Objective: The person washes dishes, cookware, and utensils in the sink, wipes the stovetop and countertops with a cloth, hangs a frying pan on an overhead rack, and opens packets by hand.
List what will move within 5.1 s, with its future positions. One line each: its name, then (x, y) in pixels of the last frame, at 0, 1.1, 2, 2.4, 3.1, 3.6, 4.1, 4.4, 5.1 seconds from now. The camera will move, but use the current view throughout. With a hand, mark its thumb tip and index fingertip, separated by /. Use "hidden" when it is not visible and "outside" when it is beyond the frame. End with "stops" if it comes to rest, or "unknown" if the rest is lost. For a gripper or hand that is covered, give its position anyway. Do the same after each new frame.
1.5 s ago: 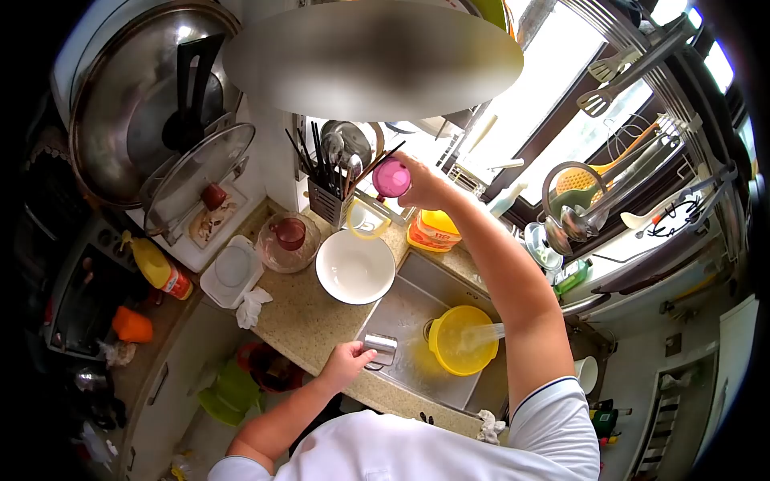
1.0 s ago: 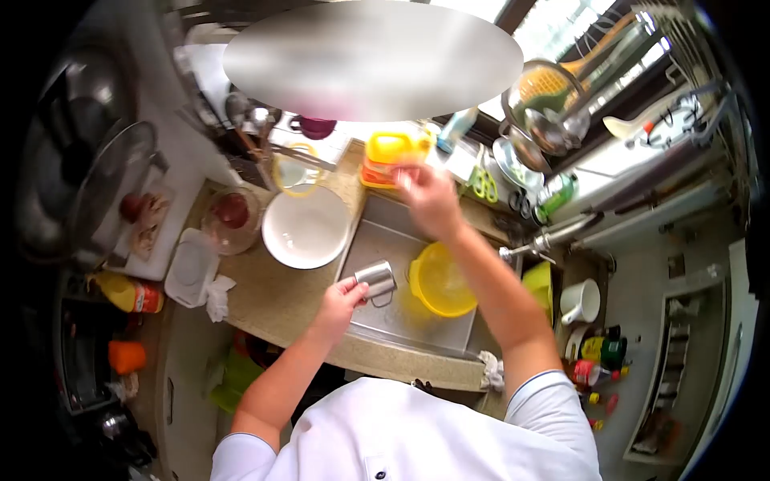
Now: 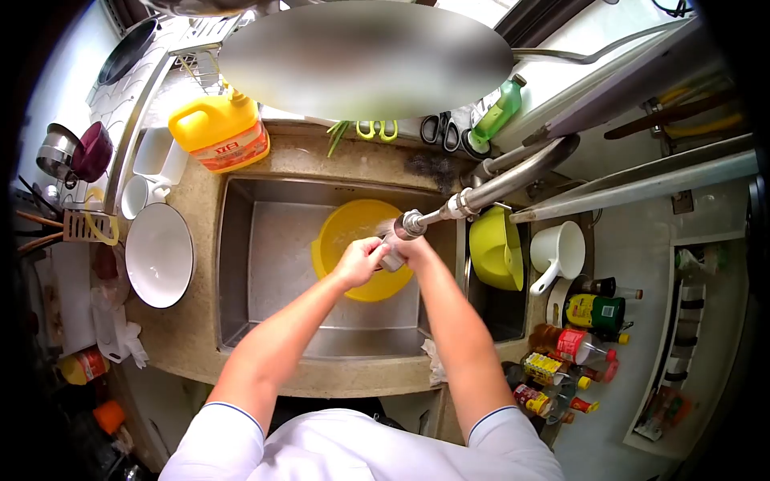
small steel mug: (391, 254) (386, 234) (388, 234) (387, 231) (272, 258) (112, 83) (108, 90) stops
large white bowl: (159, 255) (159, 255) (159, 255) (159, 255) (159, 255) (159, 255) (167, 257) (250, 290) (306, 248)
steel faucet with spray head: (481, 195) (481, 195) (481, 195) (481, 195) (481, 195) (481, 195) (481, 195) (478, 202) (471, 217)
left hand: (387, 243)/(386, 257) (385, 227)/(381, 215) (343, 255)/(352, 270) (292, 311)/(303, 324) (230, 341)/(241, 345) (174, 339)/(184, 338) (189, 302)/(187, 305) (241, 295)/(245, 287) (290, 301)/(291, 300)
right hand: (381, 233)/(379, 232) (397, 222)/(389, 224) (375, 246)/(400, 215) (398, 215)/(379, 219) (277, 289)/(262, 227) (80, 130)/(118, 77) (284, 259)/(290, 266) (385, 230)/(419, 209) (367, 224)/(378, 231)

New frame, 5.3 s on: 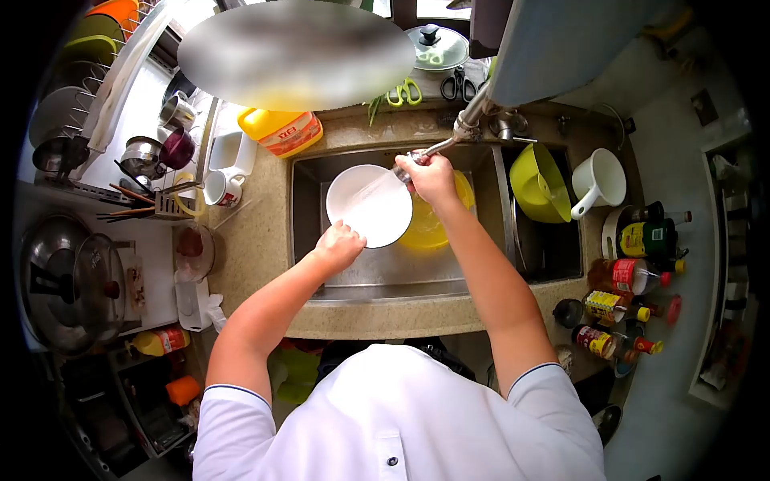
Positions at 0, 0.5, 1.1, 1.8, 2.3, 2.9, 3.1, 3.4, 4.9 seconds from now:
large white bowl: (369, 206) (324, 230) (220, 276) (239, 276) stops
thin white straw: (231, 215) (231, 215) (231, 215) (236, 223) (284, 193) (326, 206) (339, 208) (320, 230) hidden
left hand: (350, 248)/(352, 247) (296, 227)/(309, 226) (247, 304)/(237, 309) (265, 305)/(256, 307) (280, 283)/(258, 271) (330, 264)/(337, 241) (335, 273)/(340, 248) (335, 278)/(339, 272) (231, 309)/(226, 305)
right hand: (397, 159)/(408, 169) (437, 187)/(477, 160) (243, 212)/(239, 207) (251, 210)/(256, 211) (305, 214)/(311, 209) (339, 255)/(342, 256) (341, 260)/(342, 262) (346, 266)/(345, 274) (448, 254)/(449, 255)

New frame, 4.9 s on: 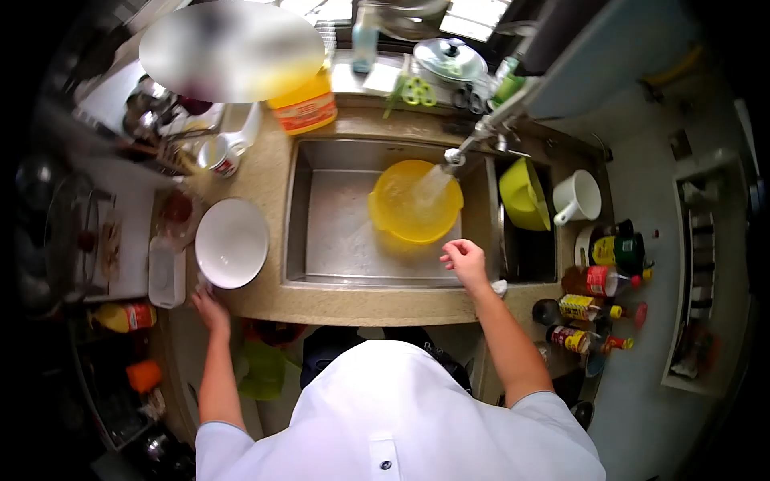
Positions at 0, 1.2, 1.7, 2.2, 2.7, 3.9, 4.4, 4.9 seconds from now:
white cleaning cloth: (498, 287) (486, 284) (412, 205) (407, 208) (411, 193) (420, 189) (430, 186) (433, 182)
crumpled white tissue: (203, 290) (248, 299) stops
left hand: (209, 286)/(204, 281) (425, 258)/(423, 254) (405, 200)/(403, 199) (398, 202)/(401, 199) (412, 182)/(422, 190) (427, 200)/(419, 179) (317, 240)/(323, 240) (322, 246)/(331, 251)
right hand: (447, 244)/(446, 246) (469, 294)/(482, 286) (420, 202)/(425, 203) (417, 200)/(418, 197) (413, 183)/(415, 191) (429, 184)/(425, 177) (428, 161)/(427, 169) (431, 157)/(437, 167)

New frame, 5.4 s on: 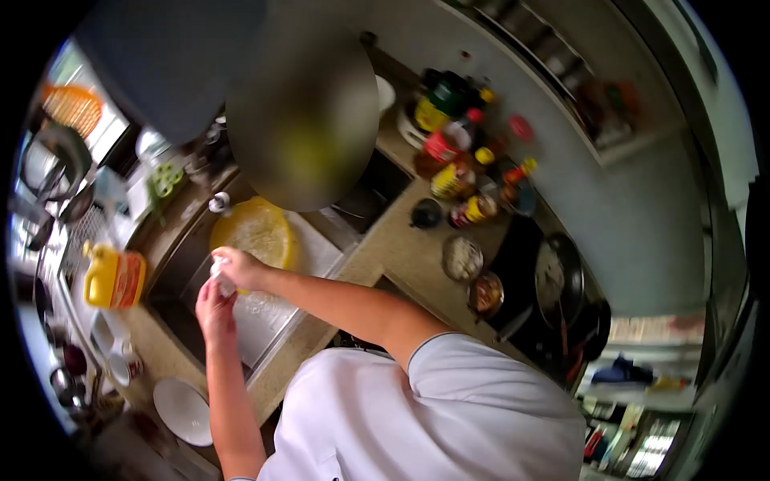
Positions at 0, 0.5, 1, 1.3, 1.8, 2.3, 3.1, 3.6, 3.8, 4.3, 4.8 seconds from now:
white cleaning cloth: (223, 275) (221, 263) (225, 266) (248, 272) (397, 268) (579, 407) (570, 379) (584, 358) (594, 338) (580, 368) (598, 331)
left hand: (212, 278)/(217, 274) (206, 267)/(204, 261) (183, 272)/(190, 267) (223, 269)/(242, 250) (369, 254)/(364, 237) (559, 340)/(554, 339) (583, 400)/(584, 398) (589, 377)/(590, 375) (588, 377)/(590, 375) (591, 384)/(593, 382) (581, 387)/(583, 386)
right hand: (217, 264)/(212, 255) (252, 280)/(259, 266) (218, 255)/(212, 266) (235, 303)/(234, 291) (448, 245)/(428, 272) (593, 434)/(596, 409) (572, 379)/(580, 374) (589, 352)/(595, 346) (595, 334)/(601, 327) (584, 368)/(590, 358) (598, 331)/(603, 321)

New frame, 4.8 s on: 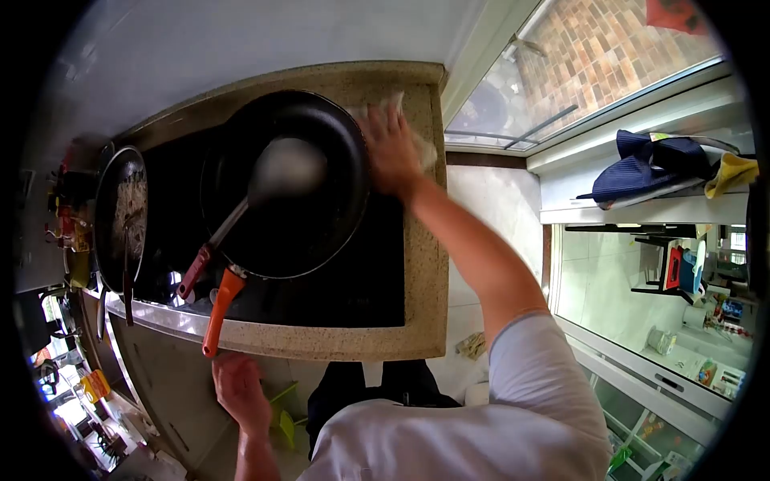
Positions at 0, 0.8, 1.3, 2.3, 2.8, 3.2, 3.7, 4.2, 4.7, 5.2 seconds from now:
white cleaning cloth: (395, 138) (314, 303) (325, 291) (325, 291) (325, 291) (325, 291) (325, 291) (325, 291) (325, 291) (316, 288)
left hand: (248, 364)/(247, 361) (201, 341)/(179, 324) (283, 389)/(277, 387) unknown
right hand: (358, 148)/(362, 114) (295, 309)/(313, 275) (350, 340)/(362, 310) unknown

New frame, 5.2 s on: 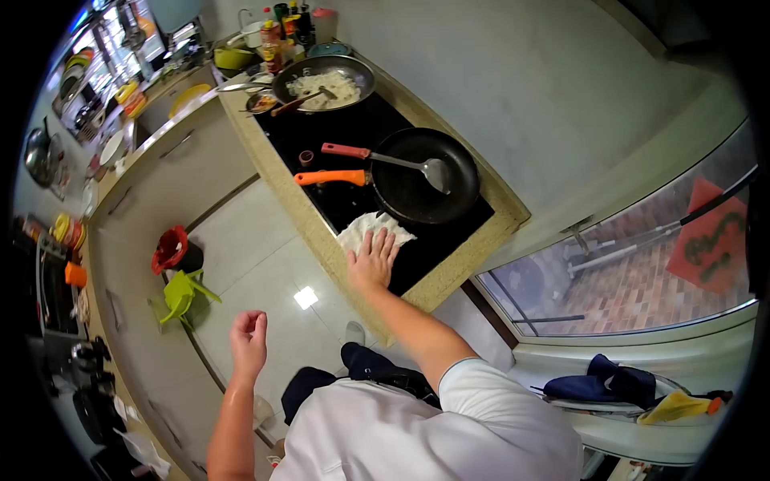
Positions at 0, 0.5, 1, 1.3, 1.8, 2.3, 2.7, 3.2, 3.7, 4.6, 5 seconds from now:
white cleaning cloth: (374, 236) (395, 245) (341, 195) (349, 181) (360, 168) (370, 157) (360, 186) (405, 257) (336, 192) (295, 143) (371, 243)
black frying pan with orange handle: (425, 176) (424, 175) (425, 179) (420, 147) (414, 66) (407, 77) (423, 140) (420, 179) stops
metal spatula with red handle: (387, 160) (387, 160) (383, 164) (379, 132) (376, 45) (370, 60) (386, 123) (387, 170) (383, 176) stops
left hand: (263, 315)/(264, 317) (313, 183)/(314, 163) (335, 185)/(333, 190) (322, 156)/(318, 159) (305, 64)/(301, 65) (300, 74)/(295, 77) (330, 141)/(321, 143) (340, 201)/(334, 205) (272, 174)/(275, 190) (229, 128)/(230, 146) (215, 141)/(214, 158)
right hand: (352, 253)/(373, 231) (371, 246)/(395, 231) (332, 193)/(353, 177) (340, 171)/(354, 166) (395, 117)/(411, 121) (363, 139)/(381, 137) (345, 191)/(359, 180) (371, 248)/(396, 247) (315, 194)/(328, 183) (270, 144)/(286, 138) (339, 229)/(356, 226)

